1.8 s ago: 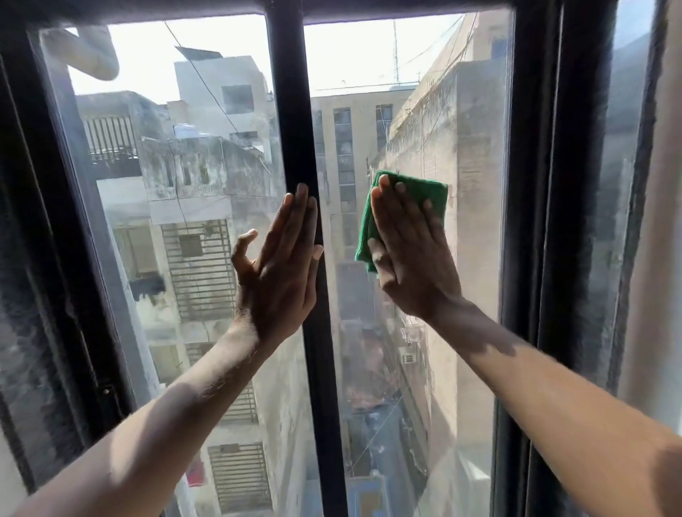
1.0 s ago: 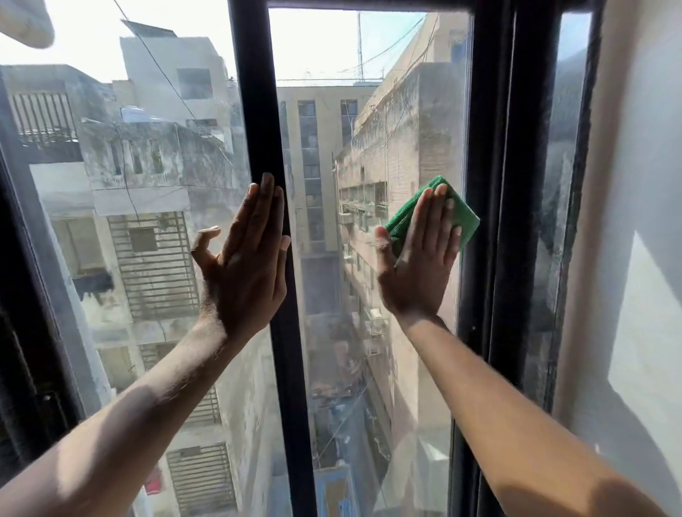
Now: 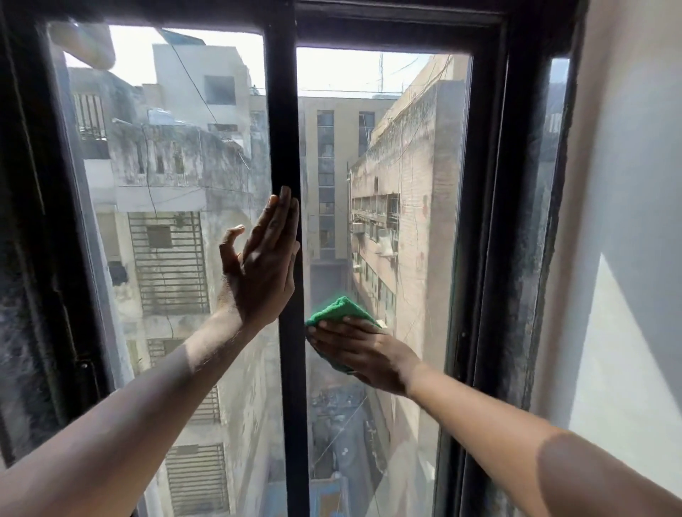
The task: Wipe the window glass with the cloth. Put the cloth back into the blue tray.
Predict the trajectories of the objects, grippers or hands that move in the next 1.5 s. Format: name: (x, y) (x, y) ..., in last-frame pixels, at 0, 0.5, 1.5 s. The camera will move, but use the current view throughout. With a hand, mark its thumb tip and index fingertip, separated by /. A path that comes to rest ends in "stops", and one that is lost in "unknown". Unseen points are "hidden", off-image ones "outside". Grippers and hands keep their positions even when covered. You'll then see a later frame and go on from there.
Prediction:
folded green cloth: (344, 330) (363, 284) outside
left hand: (281, 239)/(286, 199) (312, 269)/(306, 262) outside
right hand: (345, 353)/(315, 339) (368, 285)/(356, 274) outside

